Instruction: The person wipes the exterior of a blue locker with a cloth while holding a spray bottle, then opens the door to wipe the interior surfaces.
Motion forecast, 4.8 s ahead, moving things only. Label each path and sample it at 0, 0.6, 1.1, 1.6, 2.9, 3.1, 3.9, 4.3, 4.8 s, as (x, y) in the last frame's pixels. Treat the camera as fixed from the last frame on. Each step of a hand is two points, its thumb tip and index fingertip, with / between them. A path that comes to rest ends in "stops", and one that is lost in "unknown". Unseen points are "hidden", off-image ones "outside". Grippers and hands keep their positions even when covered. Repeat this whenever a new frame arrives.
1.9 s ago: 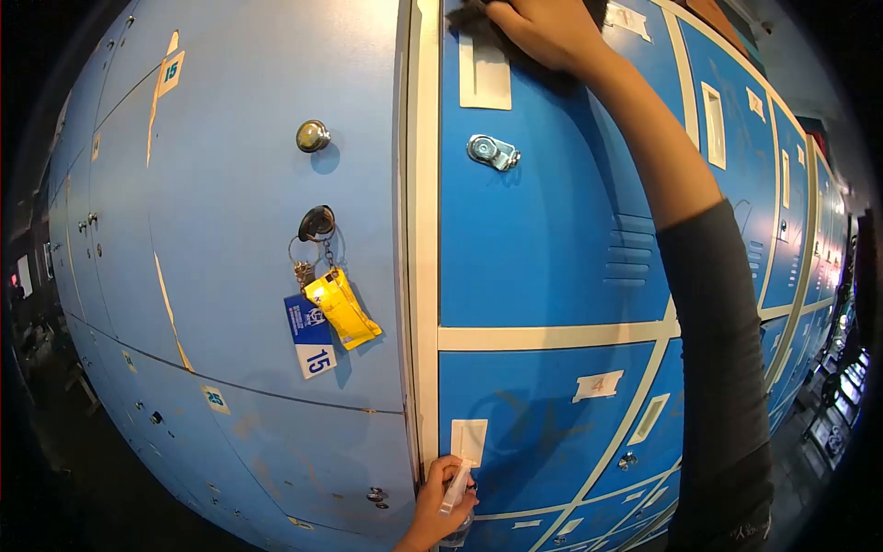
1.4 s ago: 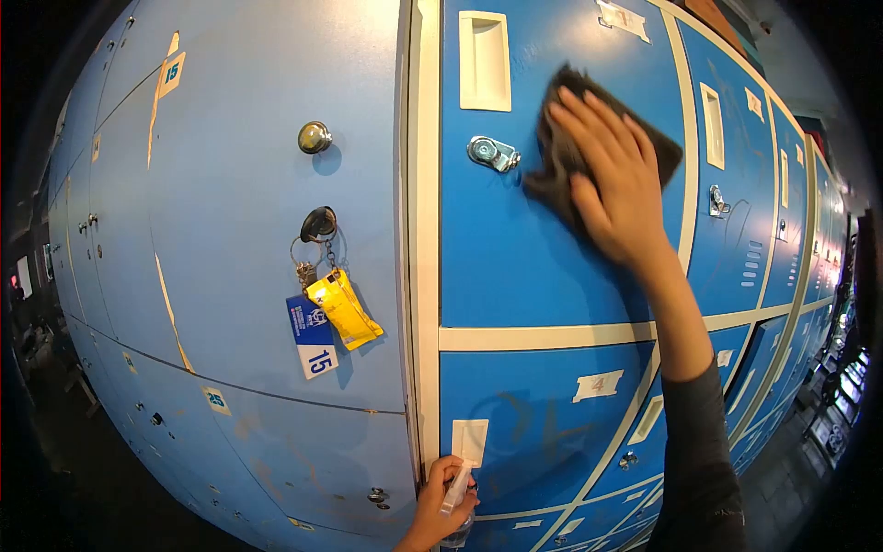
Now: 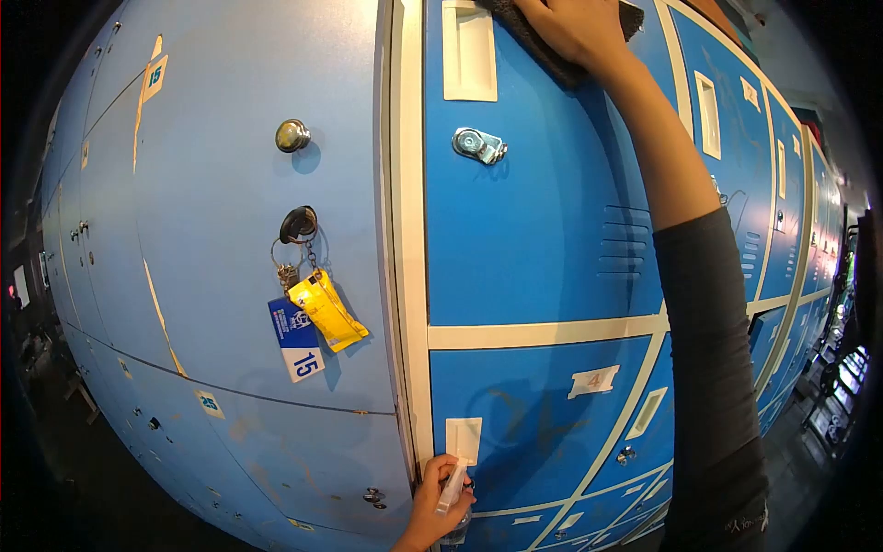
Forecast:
dark gray cleaning cloth: (563, 28) (602, 222) (451, 1) (464, 75) (641, 140) (571, 325) (565, 227) (580, 125) (465, 87)
right hand: outside (577, 246)/(571, 169) outside (439, 86)/(402, 34) (620, 150)/(624, 83) (549, 364)/(524, 310) (564, 258)/(521, 199) (566, 125)/(540, 63) (458, 85)/(408, 55)

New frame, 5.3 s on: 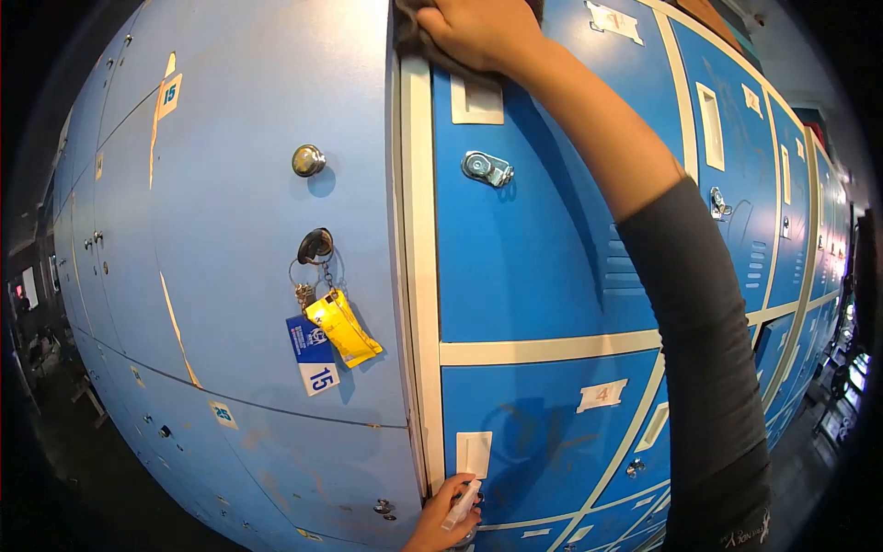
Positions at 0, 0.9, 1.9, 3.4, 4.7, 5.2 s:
dark gray cleaning cloth: (458, 30) (670, 78) (577, 126) (484, 256) outside hidden
clear spray bottle: (461, 516) (463, 516) (461, 520) (462, 517) outside hidden
left hand: (476, 513)/(472, 476) (475, 513)/(474, 478) (478, 512)/(471, 478) (478, 512)/(473, 476) outside unknown
right hand: (425, 11)/outside (660, 56)/(662, 22) (564, 132)/(528, 71) (454, 279)/(433, 203) outside outside

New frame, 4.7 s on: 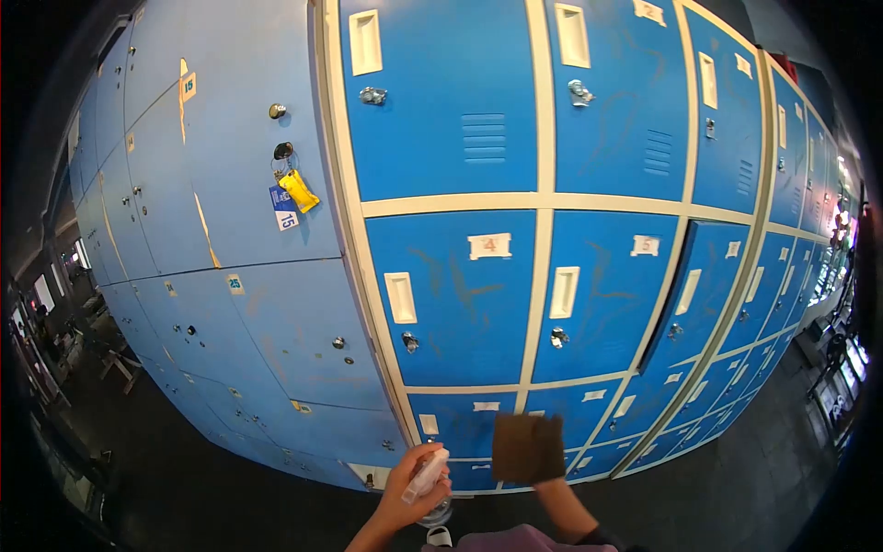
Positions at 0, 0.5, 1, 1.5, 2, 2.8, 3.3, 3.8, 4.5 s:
dark gray cleaning cloth: (528, 448) outside outside (561, 535) (626, 485) (671, 402) (773, 217) (665, 118) (634, 193)
clear spray bottle: (429, 487) (578, 544) (587, 543) (583, 490) (567, 284) (668, 235) (589, 409) (520, 417) (520, 404)
left hand: (450, 482)/(440, 445) (598, 550)/(592, 494) (611, 548)/(608, 507) (602, 496)/(605, 446) (593, 292)/(591, 231) (678, 240)/(671, 189) (597, 406)/(594, 378) (537, 415)/(524, 394) (534, 401)/(526, 386)
right hand: (505, 442)/(507, 428) (556, 518)/(532, 515) (570, 520)/(548, 518) (547, 497)/(532, 488) (607, 477)/(609, 465) (684, 374)/(667, 369) (754, 215)/(776, 195) (638, 131)/(651, 90) (622, 222)/(611, 184)

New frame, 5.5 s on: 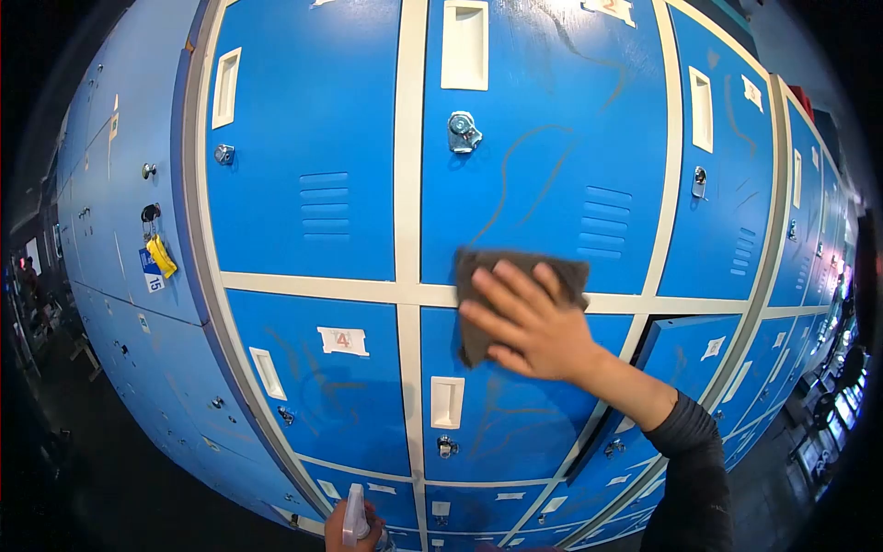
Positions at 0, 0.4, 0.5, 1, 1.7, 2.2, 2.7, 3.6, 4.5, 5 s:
dark gray cleaning cloth: (515, 301) (534, 47) (518, 20) (575, 220) (646, 40) (613, 276) (649, 49) (551, 99) (547, 236) outside
clear spray bottle: (357, 522) (355, 520) (353, 521) (346, 516) (366, 510) (366, 507) (371, 506) (371, 513) (353, 523) (348, 514)
right hand: (495, 343)/(469, 295) (502, 51)/(494, 4) outside (539, 244)/(547, 185) (608, 2)/outside (584, 307)/(587, 251) (615, 9)/outside (511, 116)/(508, 51) (528, 264)/(508, 207) outside

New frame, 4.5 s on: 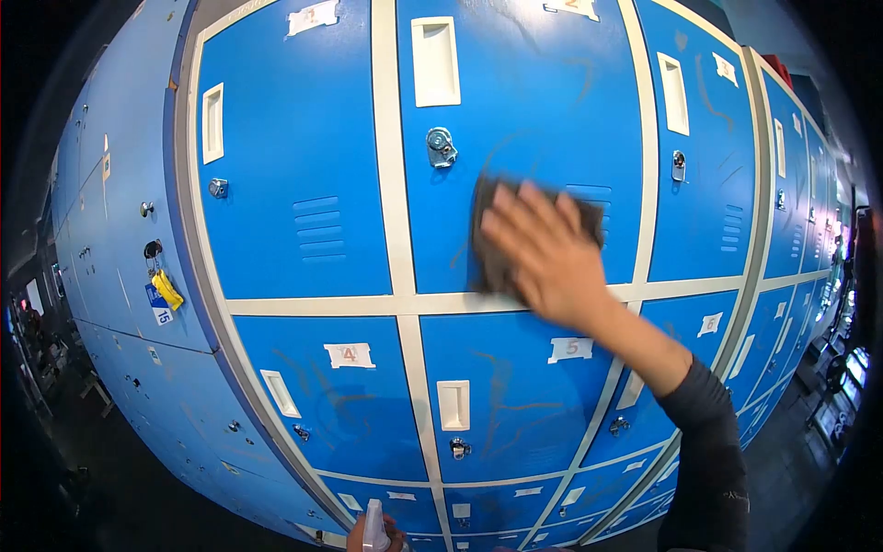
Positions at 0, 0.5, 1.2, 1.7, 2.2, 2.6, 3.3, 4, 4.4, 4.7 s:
dark gray cleaning cloth: (531, 237) (401, 9) (614, 31) (526, 289) (507, 35) (512, 295) (597, 95) (609, 81) (568, 116) (516, 274)
clear spray bottle: (375, 530) (369, 522) (390, 513) (389, 519) (385, 520) (384, 525) (385, 524) (387, 523) (378, 530) (379, 528)
left hand: (400, 537)/(387, 516) (393, 532)/(382, 517) (412, 527)/(404, 510) (413, 533)/(405, 515) (408, 533)/(398, 517) (408, 534)/(395, 509) (411, 534)/(400, 517) (410, 534)/(401, 514) (404, 540)/(392, 523) (401, 537)/(391, 522)
right hand: (517, 265)/(490, 214) outside (583, 3)/outside (511, 327)/(483, 276) (484, 10)/outside (492, 327)/(468, 282) (574, 87)/(582, 43) (588, 74)/(596, 35) (537, 149)/(537, 87) (513, 301)/(480, 253)

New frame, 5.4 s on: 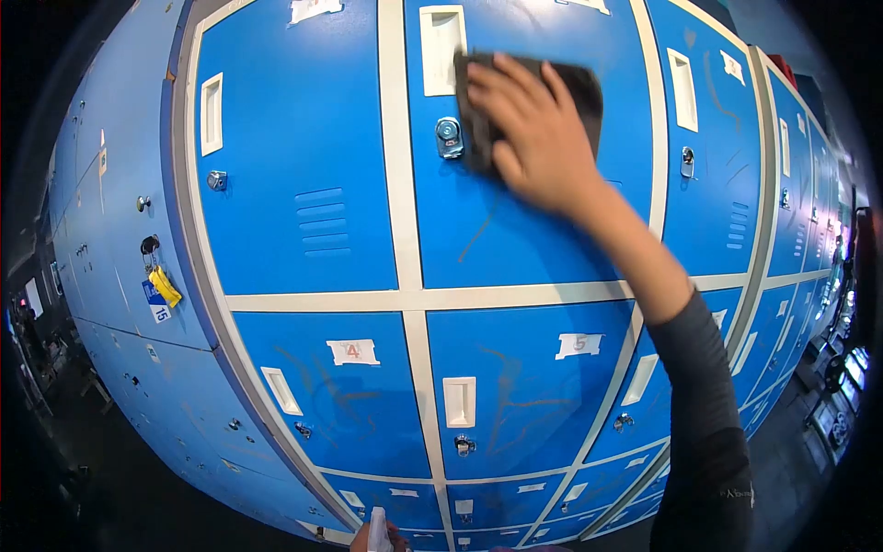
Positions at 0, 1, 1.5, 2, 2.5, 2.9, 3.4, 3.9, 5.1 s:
dark gray cleaning cloth: (524, 116) (527, 47) (589, 210) (625, 85) (549, 235) (545, 38) (489, 292) (549, 65) (587, 302)
clear spray bottle: (378, 531) (398, 526) (414, 520) (412, 529) (409, 529) (410, 531) (396, 533) (393, 532) (411, 520)
left hand: (402, 541)/(388, 519) (423, 536)/(414, 524) (435, 530)/(427, 516) (435, 536)/(426, 522) (429, 533)/(422, 521) (431, 537)/(423, 527) (417, 539)/(409, 524) (416, 538)/(407, 522) (436, 528)/(427, 513)
right hand: (505, 147)/(479, 97) (479, 45)/outside (550, 244)/(549, 176) (588, 87)/(605, 39) (526, 277)/(502, 219) (503, 42)/outside (479, 336)/(445, 291) (505, 74)/(513, 23) (557, 331)/(555, 271)

